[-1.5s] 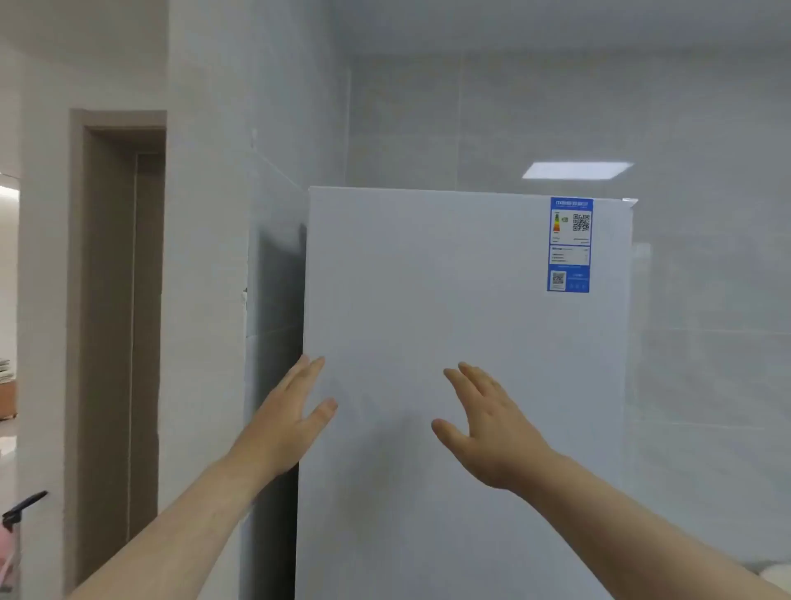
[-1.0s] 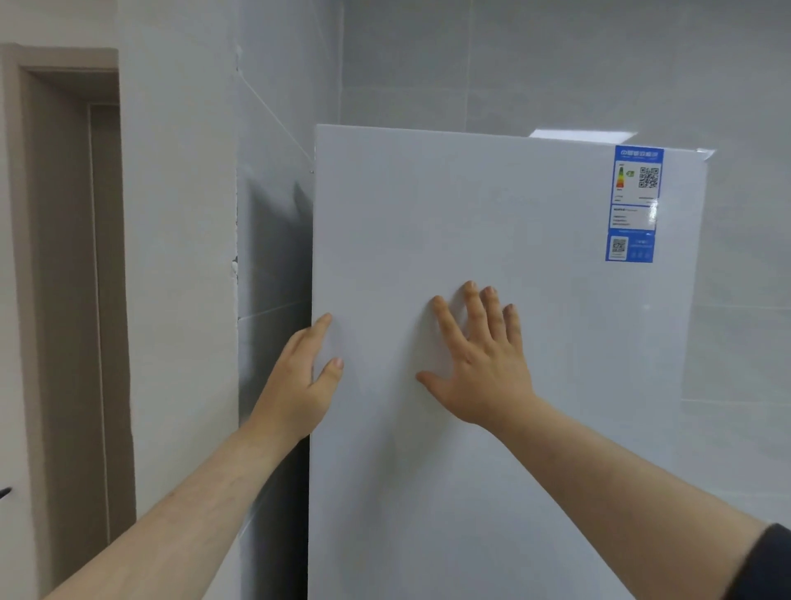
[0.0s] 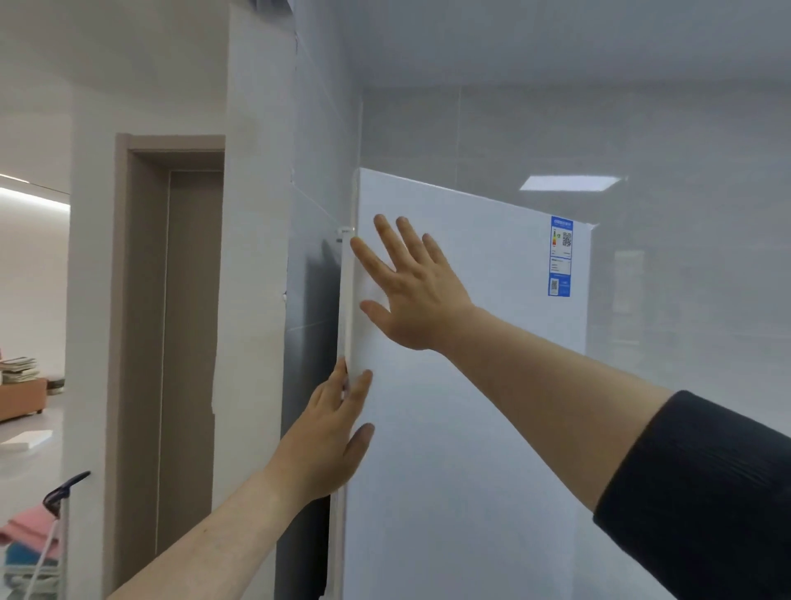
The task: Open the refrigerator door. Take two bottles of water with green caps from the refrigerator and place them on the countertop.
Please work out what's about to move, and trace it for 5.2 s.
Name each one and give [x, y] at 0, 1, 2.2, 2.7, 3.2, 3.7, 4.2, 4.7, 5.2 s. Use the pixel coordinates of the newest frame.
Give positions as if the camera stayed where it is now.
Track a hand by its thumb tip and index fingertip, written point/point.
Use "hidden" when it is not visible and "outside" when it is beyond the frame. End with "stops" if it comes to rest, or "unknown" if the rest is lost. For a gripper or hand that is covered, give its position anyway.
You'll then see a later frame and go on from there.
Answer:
white refrigerator door: [463, 396] [602, 458] [724, 442] [723, 423] stops
left hand: [373, 417]/[366, 357] outside [418, 377]/[395, 296] [403, 360]/[380, 289] [396, 337]/[382, 294] [397, 354]/[383, 333] [385, 377]/[392, 372] [393, 390]/[388, 382] [401, 415]/[392, 394]
right hand: [361, 296]/[359, 232] outside outside [572, 354]/[569, 278] [472, 367]/[480, 322] [432, 372]/[448, 353] [412, 377]/[414, 367] [405, 387]/[411, 377] [400, 412]/[407, 389]

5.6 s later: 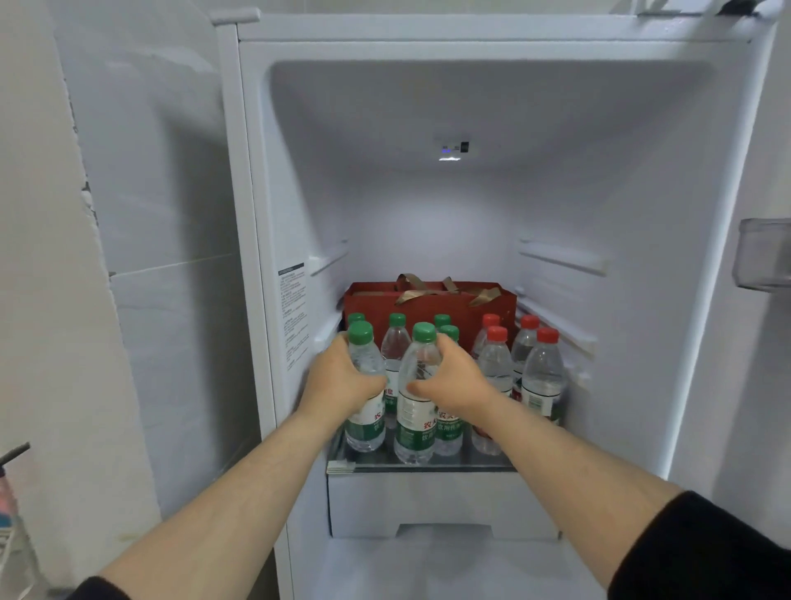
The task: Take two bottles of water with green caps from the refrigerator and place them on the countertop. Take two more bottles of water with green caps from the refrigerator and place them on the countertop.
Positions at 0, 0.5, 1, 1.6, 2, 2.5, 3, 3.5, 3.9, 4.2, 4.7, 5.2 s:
green-capped water bottle: [363, 387] [402, 397] hidden hidden hidden hidden hidden hidden hidden hidden hidden hidden
green-capped water bottle: [418, 395] [551, 431] hidden hidden hidden hidden hidden hidden hidden hidden hidden hidden
left hand: [386, 378]/[374, 345] [422, 377]/[413, 323] unknown
right hand: [408, 383]/[417, 345] [533, 392]/[553, 337] unknown

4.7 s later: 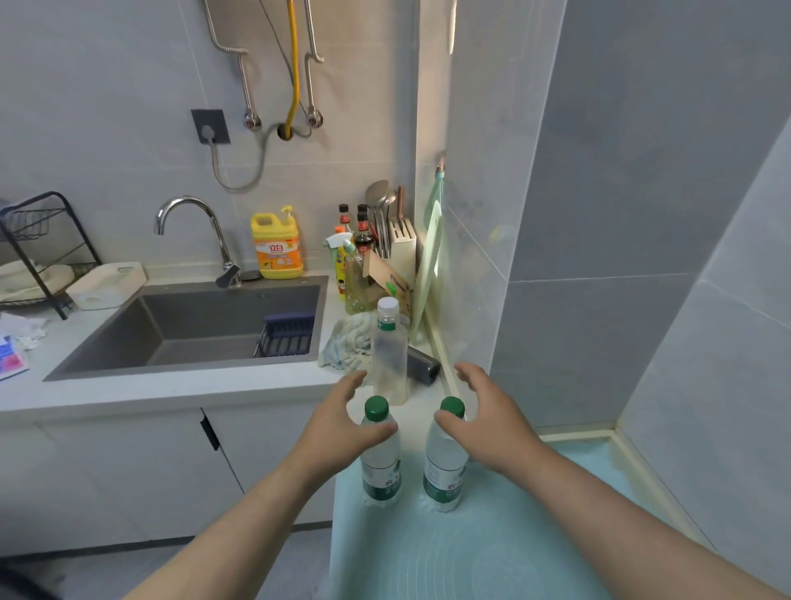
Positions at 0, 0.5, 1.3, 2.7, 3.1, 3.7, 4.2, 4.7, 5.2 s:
left hand: [395, 428]/[370, 371] [205, 258]/[152, 70] unknown
right hand: [436, 410]/[452, 362] [353, 239]/[385, 121] unknown

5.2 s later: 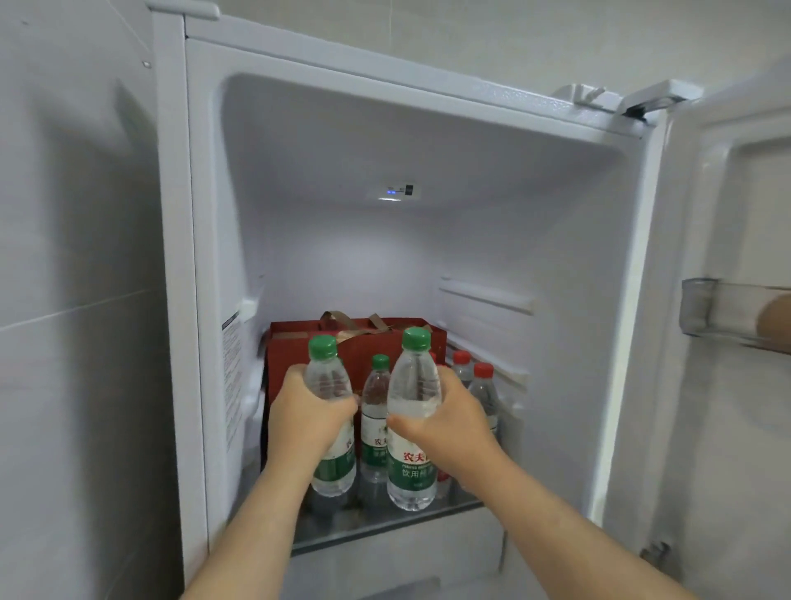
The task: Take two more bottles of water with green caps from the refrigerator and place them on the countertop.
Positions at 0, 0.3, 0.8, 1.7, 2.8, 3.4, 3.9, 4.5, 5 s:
green-capped water bottle: [329, 417] [387, 431] hidden hidden hidden hidden hidden hidden hidden
green-capped water bottle: [414, 419] [503, 436] hidden hidden hidden hidden hidden hidden hidden
left hand: [357, 395]/[326, 375] [428, 385]/[390, 359] unknown
right hand: [384, 419]/[406, 375] [465, 430]/[499, 373] unknown

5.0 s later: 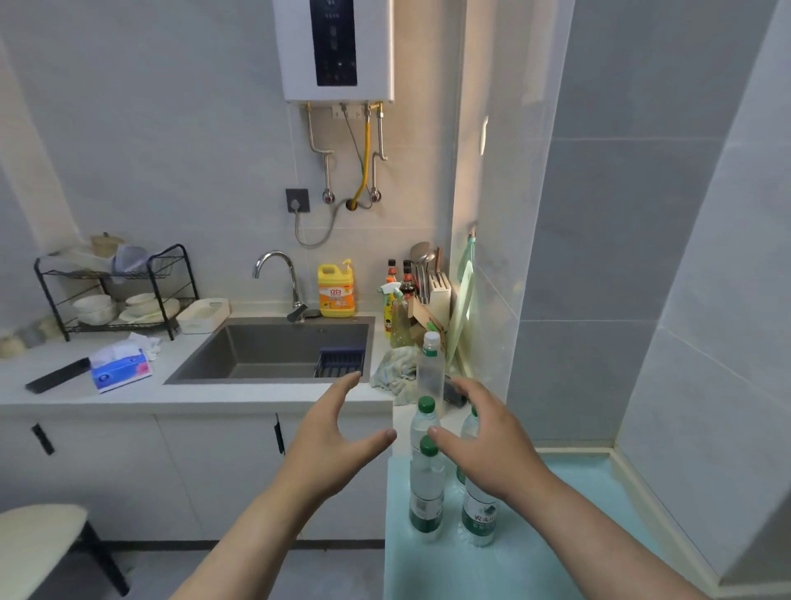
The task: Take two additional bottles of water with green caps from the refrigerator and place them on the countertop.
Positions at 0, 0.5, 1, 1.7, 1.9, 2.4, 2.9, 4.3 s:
left hand: [392, 430]/[361, 366] outside unknown
right hand: [429, 427]/[446, 376] outside/[208, 497] unknown

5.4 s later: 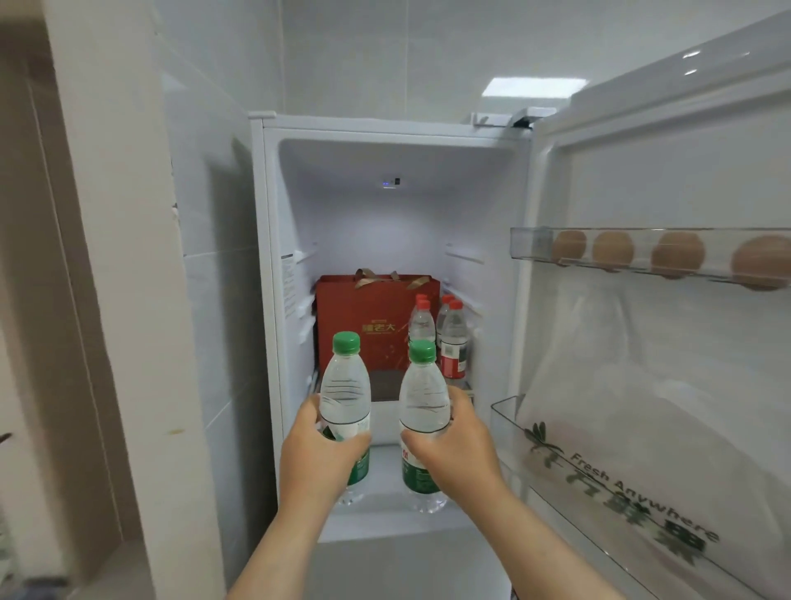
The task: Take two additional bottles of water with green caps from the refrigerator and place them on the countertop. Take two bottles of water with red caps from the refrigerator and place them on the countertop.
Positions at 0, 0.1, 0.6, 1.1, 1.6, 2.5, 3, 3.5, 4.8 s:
green-capped water bottle: [345, 418] [345, 429] [415, 486] outside hidden hidden hidden hidden hidden
green-capped water bottle: [424, 426] [431, 435] [567, 542] hidden hidden hidden hidden hidden hidden
left hand: [370, 433]/[338, 393] [371, 447]/[335, 399] [449, 522]/[407, 443] outside unknown
right hand: [405, 432]/[426, 391] [411, 443]/[434, 401] [532, 549]/[573, 495] unknown

